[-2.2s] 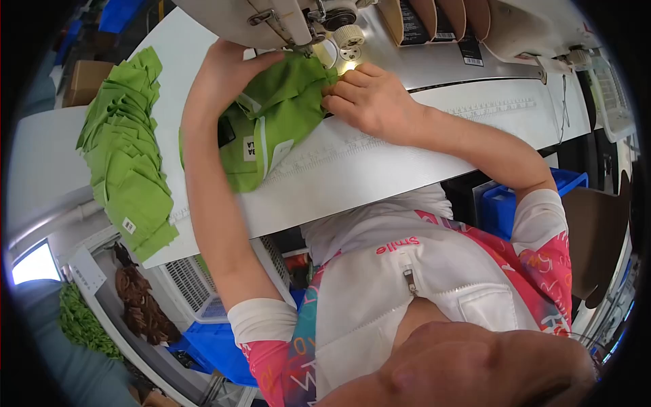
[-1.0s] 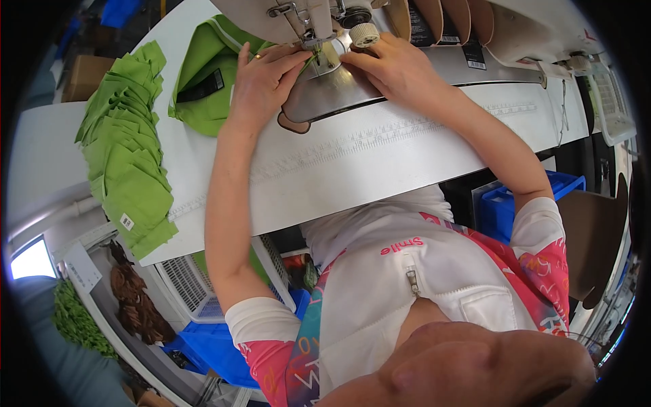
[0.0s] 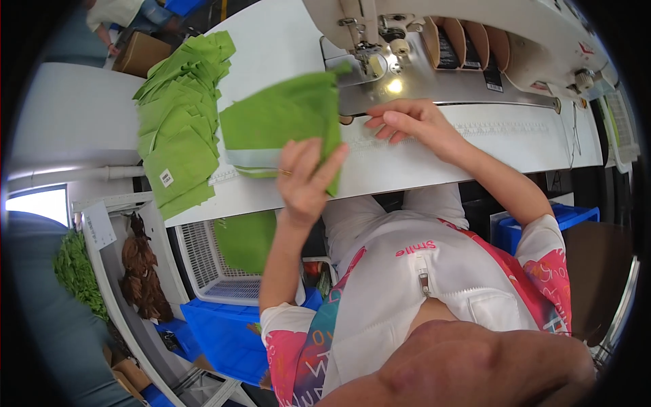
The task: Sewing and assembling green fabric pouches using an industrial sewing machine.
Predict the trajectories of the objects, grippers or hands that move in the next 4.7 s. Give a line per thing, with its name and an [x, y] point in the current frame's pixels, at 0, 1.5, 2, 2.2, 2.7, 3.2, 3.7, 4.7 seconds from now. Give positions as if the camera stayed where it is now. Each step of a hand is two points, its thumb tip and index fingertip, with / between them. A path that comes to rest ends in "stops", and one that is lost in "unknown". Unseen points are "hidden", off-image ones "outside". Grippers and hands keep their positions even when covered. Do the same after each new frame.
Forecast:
green fabric pouch with white trim: [285, 124] [332, 143] [319, 150] [334, 149] [340, 150] [344, 154] [285, 157] [328, 107]
left hand: [330, 170]/[340, 145] [321, 126]/[318, 109] [302, 123]/[305, 116] [308, 128]/[312, 119] [323, 139]/[318, 134] [326, 143]/[320, 134] [242, 151]/[247, 143] [364, 68]/[359, 55]
right hand: [380, 120]/[369, 122] [383, 143]/[365, 108] [361, 162]/[368, 129] [366, 141]/[378, 125] [379, 137]/[376, 127] [386, 134]/[381, 129] [332, 171]/[307, 164] [391, 119]/[383, 107]

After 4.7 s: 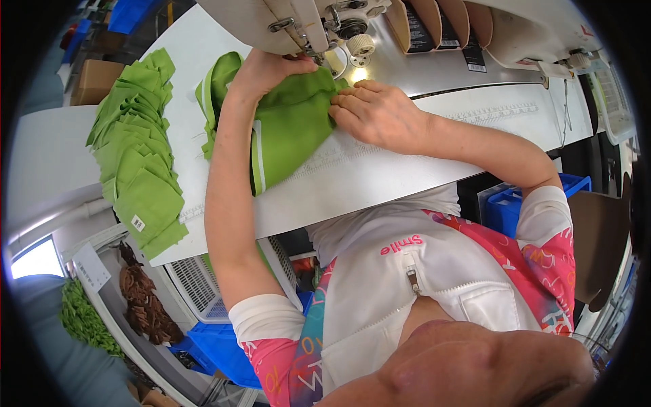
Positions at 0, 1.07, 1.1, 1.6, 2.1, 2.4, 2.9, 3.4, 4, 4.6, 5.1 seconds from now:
green fabric pouch with white trim: [283, 117] [283, 119] [288, 118] [244, 88] [220, 72] [247, 74] [252, 180] [255, 186] [250, 357] hidden hidden
plain green fabric panel with white strip: [222, 321] [222, 321] [222, 321] [222, 321] [222, 321] [222, 321] [222, 321] [222, 321] [222, 321] [222, 321] [210, 291]
left hand: [316, 66]/[307, 51] [309, 72]/[298, 49] [309, 77]/[299, 54] [323, 102]/[324, 87] [297, 72]/[302, 57] [183, 98]/[179, 84] [221, 211]/[216, 197] [230, 234]/[183, 224] [263, 360]/[245, 358] [240, 243]/[240, 231] [254, 195]/[248, 181]
right hand: [356, 121]/[344, 110] [356, 113]/[345, 104] [358, 114]/[343, 103] [355, 94]/[338, 88] [365, 76]/[350, 67] [340, 129]/[320, 98] [290, 189]/[277, 177] [309, 106]/[304, 108] [299, 131]/[288, 128] [298, 163]/[291, 159] [151, 157]/[155, 145]

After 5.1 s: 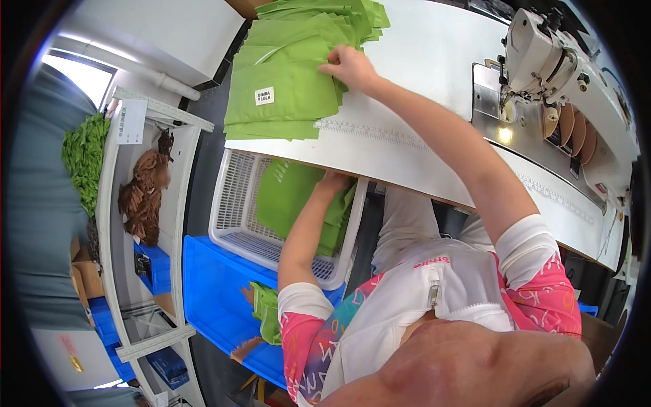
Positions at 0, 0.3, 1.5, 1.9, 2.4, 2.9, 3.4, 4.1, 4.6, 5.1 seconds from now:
green fabric panel with white logo label: [285, 83] [304, 111] [389, 128] [456, 176] [508, 164] [503, 182] [496, 177] [487, 175] [497, 183] hidden
plain green fabric panel with white strip: [295, 201] [293, 208] [313, 220] [426, 220] [528, 217] [527, 214] [520, 210] [512, 207] [521, 210] [522, 216]
left hand: [350, 169]/[352, 155] [354, 172]/[355, 158] [286, 195]/[287, 189] [414, 164]/[418, 160] [478, 187]/[477, 169] [497, 191]/[503, 180] [492, 195]/[492, 177] [485, 184]/[487, 177] [499, 195]/[494, 188] [504, 196]/[507, 187]
right hand: [325, 64]/[334, 60] [363, 100]/[369, 106] [456, 117]/[451, 122] [483, 177]/[472, 177] [527, 180]/[521, 187] [513, 195]/[513, 191] [509, 187]/[508, 188] [499, 186]/[501, 188] [512, 197]/[509, 189] [512, 206]/[507, 189]

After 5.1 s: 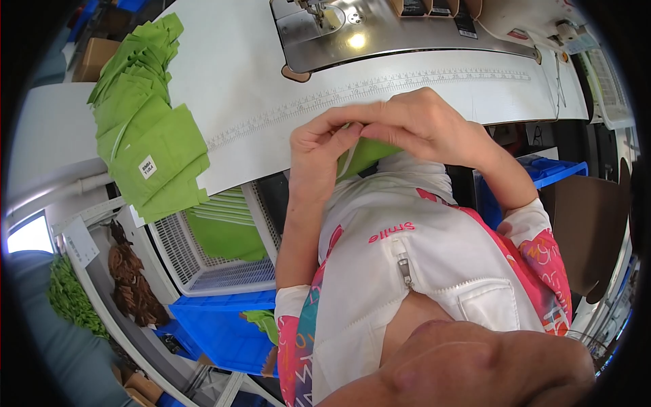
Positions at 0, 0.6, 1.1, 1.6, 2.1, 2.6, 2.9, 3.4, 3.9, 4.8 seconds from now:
plain green fabric panel with white strip: [366, 155] [371, 143] [379, 137] [380, 135] [385, 133] [386, 133] [387, 133] [380, 136] [245, 180] [274, 94]
left hand: [358, 124]/[359, 110] [352, 123]/[344, 105] [351, 122]/[346, 106] [344, 114]/[344, 101] [338, 113]/[338, 102] [341, 117]/[337, 104] [342, 115]/[338, 104] [334, 114]/[336, 105] [249, 113]/[245, 109] [317, 34]/[307, 35]
right hand: [370, 134]/[352, 117] [371, 117]/[373, 112] [367, 109]/[369, 109] [369, 105]/[369, 106] [369, 99]/[369, 101] [375, 103]/[373, 103] [376, 103]/[374, 103] [363, 105]/[368, 104] [289, 141]/[273, 130] [344, 51]/[342, 45]

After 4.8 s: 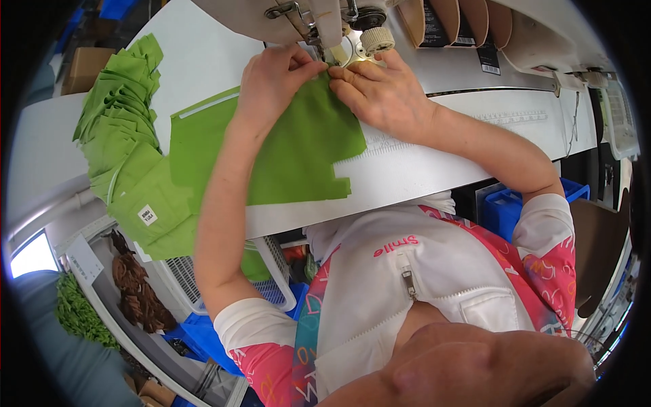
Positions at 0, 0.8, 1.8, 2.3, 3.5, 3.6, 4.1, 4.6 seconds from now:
plain green fabric panel with white strip: [273, 144] [271, 135] [273, 130] [274, 132] [248, 126] [247, 122] [245, 123] [244, 116]
left hand: [318, 67]/[306, 67] [313, 55]/[303, 53] [315, 54]/[307, 38] [318, 55]/[308, 36] [325, 113]/[328, 98] [324, 114]/[326, 104] [319, 106]/[324, 98] [324, 103]/[330, 88]
right hand: [350, 91]/[348, 85] [348, 83]/[345, 76] [346, 79]/[344, 73] [347, 80]/[346, 73] [355, 75]/[339, 68] [358, 68]/[342, 60] [355, 66]/[333, 58] [359, 62]/[344, 56]

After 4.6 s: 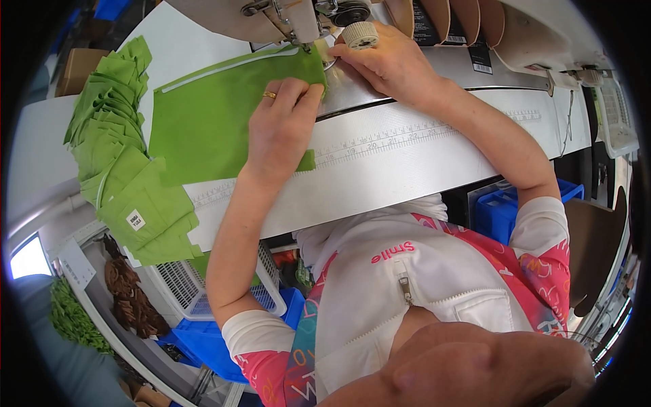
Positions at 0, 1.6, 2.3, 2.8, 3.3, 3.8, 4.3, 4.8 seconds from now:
bunch of black care labels: hidden hidden [401, 90] [397, 103] [390, 100] [397, 114] [372, 128] [373, 128]
left hand: [311, 104]/[317, 88] [381, 93]/[381, 78] [407, 84]/[417, 80] [409, 84]/[424, 84] [398, 74]/[419, 78] [404, 97]/[418, 90] [347, 140]/[342, 123] [349, 145]/[342, 128]
right hand: [347, 62]/[332, 55] [435, 56]/[434, 47] [450, 57]/[446, 51] outside [457, 42]/[454, 33] [426, 148]/[428, 130] [406, 130]/[404, 118] [410, 129]/[408, 119]

